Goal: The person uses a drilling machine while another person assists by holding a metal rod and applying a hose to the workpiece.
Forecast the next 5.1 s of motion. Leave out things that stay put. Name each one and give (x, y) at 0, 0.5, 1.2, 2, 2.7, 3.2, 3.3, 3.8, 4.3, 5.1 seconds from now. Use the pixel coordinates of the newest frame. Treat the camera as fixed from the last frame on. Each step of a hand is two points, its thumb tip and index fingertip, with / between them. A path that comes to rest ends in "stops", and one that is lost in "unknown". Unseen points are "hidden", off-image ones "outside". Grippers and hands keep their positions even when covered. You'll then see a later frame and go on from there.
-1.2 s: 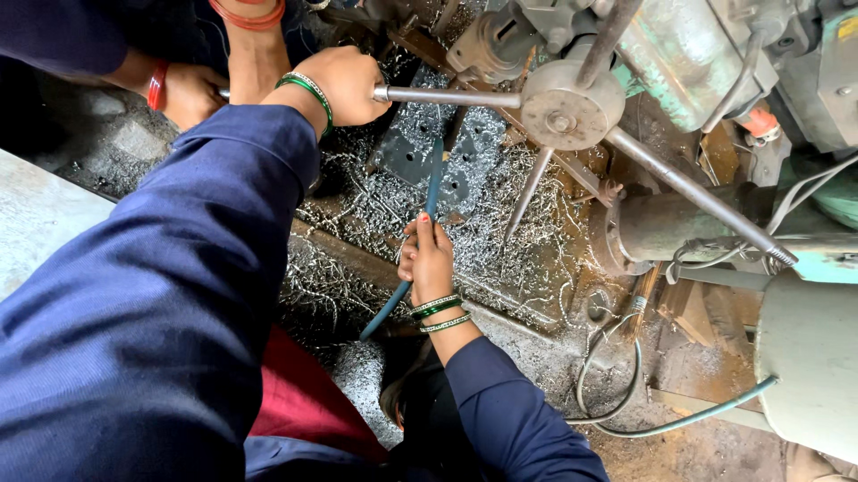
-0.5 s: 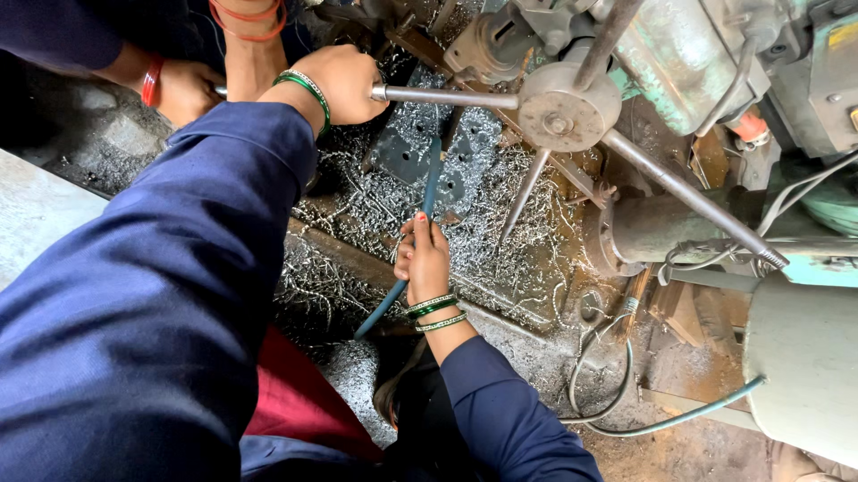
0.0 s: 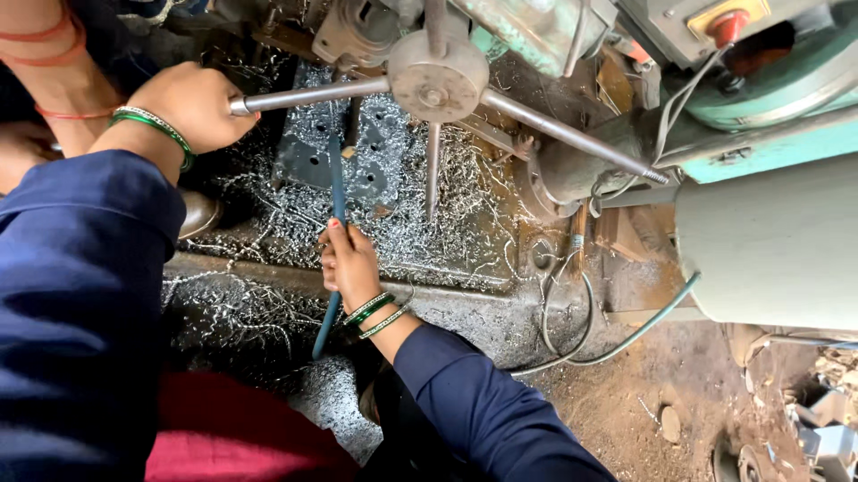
left hand: (255, 120)/(240, 117) (260, 125)/(246, 123) (261, 125)/(250, 124) (263, 125)/(249, 124) (264, 127)/(252, 125) (266, 128)/(252, 126) stops

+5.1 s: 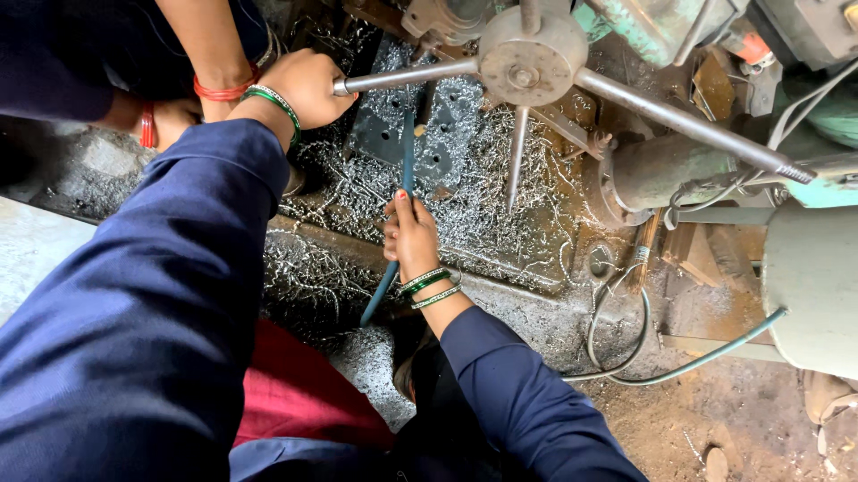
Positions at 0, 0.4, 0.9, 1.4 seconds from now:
left hand: (351, 98)/(337, 96) (341, 98)/(333, 101) (358, 103)/(341, 105) (373, 124)/(359, 100)

